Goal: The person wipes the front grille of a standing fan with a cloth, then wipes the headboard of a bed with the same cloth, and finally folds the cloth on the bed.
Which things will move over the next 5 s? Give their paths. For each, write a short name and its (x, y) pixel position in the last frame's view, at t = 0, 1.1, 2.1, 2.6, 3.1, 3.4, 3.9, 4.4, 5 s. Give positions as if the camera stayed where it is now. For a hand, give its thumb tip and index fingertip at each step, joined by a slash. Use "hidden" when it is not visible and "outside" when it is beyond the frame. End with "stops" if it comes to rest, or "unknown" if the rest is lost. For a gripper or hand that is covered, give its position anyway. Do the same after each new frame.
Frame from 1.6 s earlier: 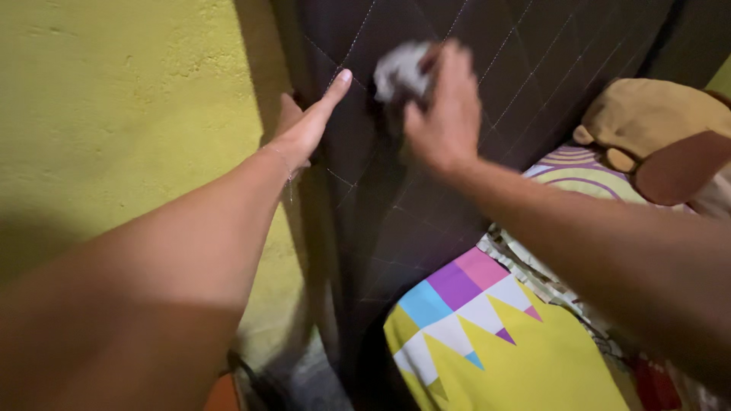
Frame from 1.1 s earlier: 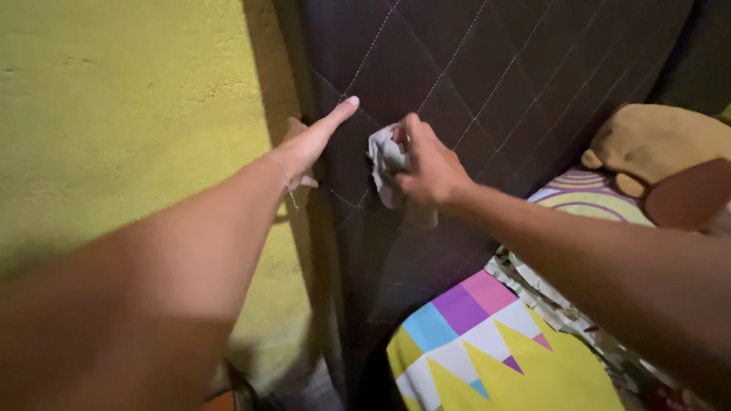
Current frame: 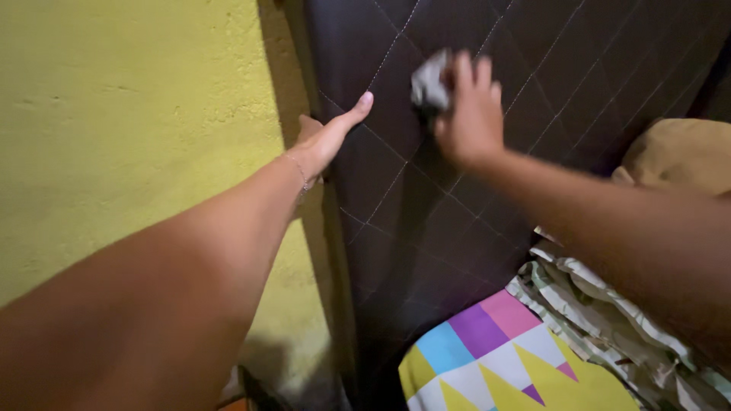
grey cloth: (432, 83) (381, 56) (490, 120) (501, 141) (501, 110) (534, 70) (529, 111) (495, 162) (487, 150)
left hand: (372, 99)/(299, 118) (349, 77)/(308, 103) (448, 104)/(453, 36) (455, 116)/(467, 54) (463, 116)/(477, 55) (467, 117)/(482, 58) (477, 114)/(493, 52) (469, 118)/(485, 50) (460, 110)/(469, 34)
right hand: (450, 127)/(456, 67) (398, 97)/(387, 49) (501, 145)/(514, 109) (496, 162)/(520, 135) (499, 140)/(519, 102) (537, 93)/(561, 51) (538, 129)/(559, 95) (517, 171)/(517, 140) (502, 158)/(511, 126)

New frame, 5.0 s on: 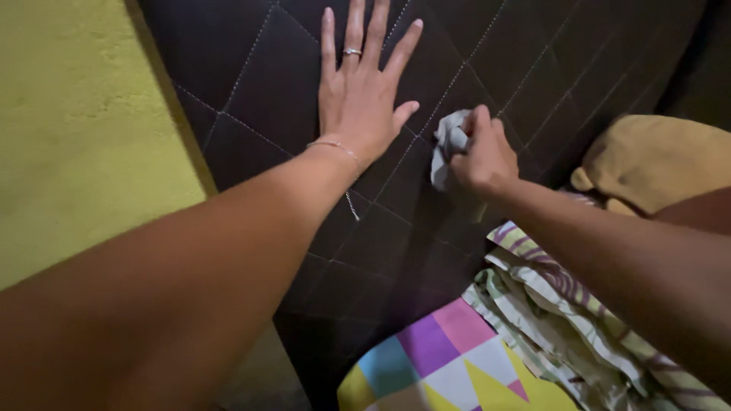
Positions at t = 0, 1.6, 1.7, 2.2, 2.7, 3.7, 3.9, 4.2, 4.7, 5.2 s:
grey cloth: (450, 146) hidden (332, 67) (381, 67) (326, 32) (350, 220) (362, 60) (354, 111) (393, 85) (393, 22)
left hand: (415, 104)/(418, 18) (318, 86)/(272, 38) (300, 81)/(274, 40) (276, 69)/(288, 74) (254, 63)/(284, 80) (319, 113)/(268, 103) (317, 107)/(265, 107) (308, 112)/(264, 117) (321, 57)/(244, 40) (323, 43)/(246, 50)

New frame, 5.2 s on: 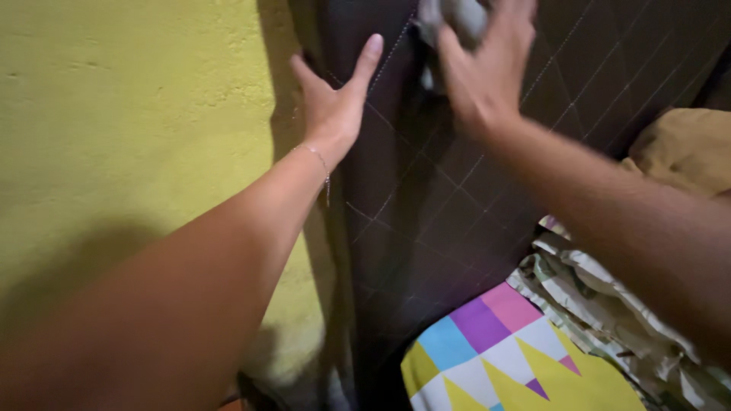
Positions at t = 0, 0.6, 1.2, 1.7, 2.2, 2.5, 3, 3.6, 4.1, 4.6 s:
grey cloth: (450, 27) outside outside outside outside outside outside outside outside outside
left hand: (379, 47)/(289, 53) (378, 40)/(293, 36) (410, 39)/(305, 50) outside outside outside outside outside outside outside
right hand: (449, 35)/outside outside outside outside outside outside outside outside outside outside

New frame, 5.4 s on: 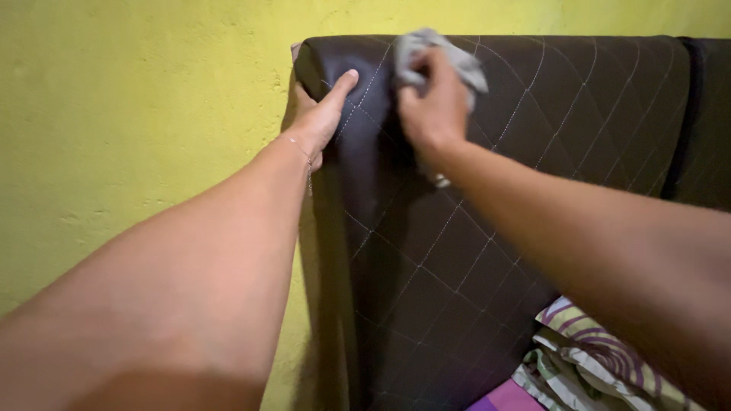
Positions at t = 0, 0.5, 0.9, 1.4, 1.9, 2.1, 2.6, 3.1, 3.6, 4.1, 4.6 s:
grey cloth: (436, 73) (451, 89) (402, 124) (407, 142) (425, 176) (428, 170) (421, 241) (423, 307) (406, 254) (367, 200) hidden
left hand: (361, 71)/(308, 69) (341, 90)/(298, 86) (353, 96)/(314, 86) (352, 96)/(299, 97) (353, 96)/(300, 105) (351, 95)/(304, 98) (352, 147)/(315, 141) (363, 189)/(330, 188) (344, 222)/(314, 241) (297, 189)/(308, 186) (276, 216)/(288, 232)
right hand: (412, 88)/(418, 65) (457, 107)/(487, 82) (389, 156)/(383, 128) (388, 148)/(389, 128) (417, 159)/(439, 145) (420, 155)/(446, 142) (411, 259)/(410, 232) (408, 317)/(416, 285) (396, 297)/(394, 260) (366, 213)/(367, 185) unknown

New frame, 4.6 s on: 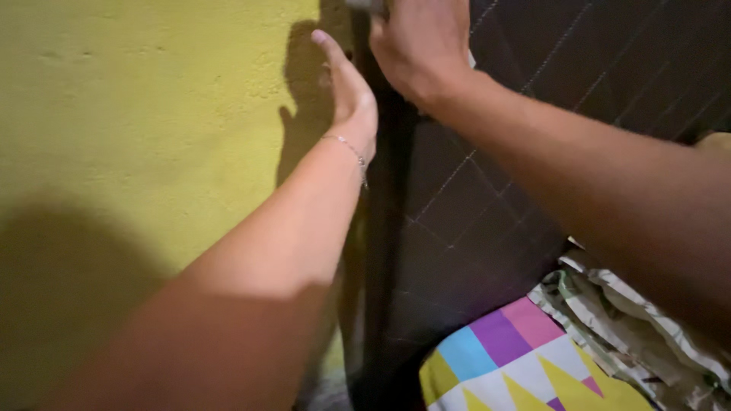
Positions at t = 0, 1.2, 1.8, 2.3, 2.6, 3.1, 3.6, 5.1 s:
grey cloth: hidden (420, 62) (437, 122) (483, 128) (532, 103) (507, 142) (545, 124) (486, 97)
left hand: (315, 41)/(319, 74) (351, 71)/(354, 86) (380, 72)/(356, 81) (433, 74)/(394, 47) (441, 89)/(409, 53) (457, 99)/(433, 60) (446, 110)/(434, 66) (431, 95)/(381, 66)

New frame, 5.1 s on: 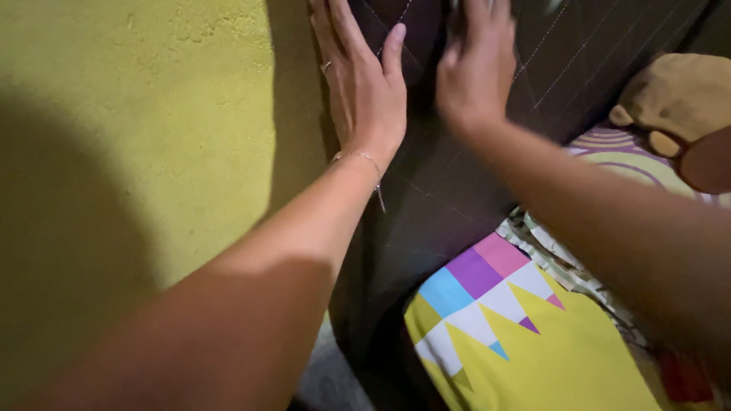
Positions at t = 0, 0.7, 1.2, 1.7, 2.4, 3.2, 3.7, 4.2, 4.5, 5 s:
grey cloth: (466, 25) (539, 14) (518, 81) (509, 128) (588, 356) outside outside outside outside hidden
left hand: (399, 26)/outside (474, 44)/outside (472, 48)/outside (484, 81)/(497, 21) (643, 297)/(565, 267) outside outside outside outside unknown
right hand: (463, 41)/outside (493, 55)/(499, 14) (539, 15)/(543, 13) (488, 137)/(512, 118) (623, 310)/(592, 305) outside unknown

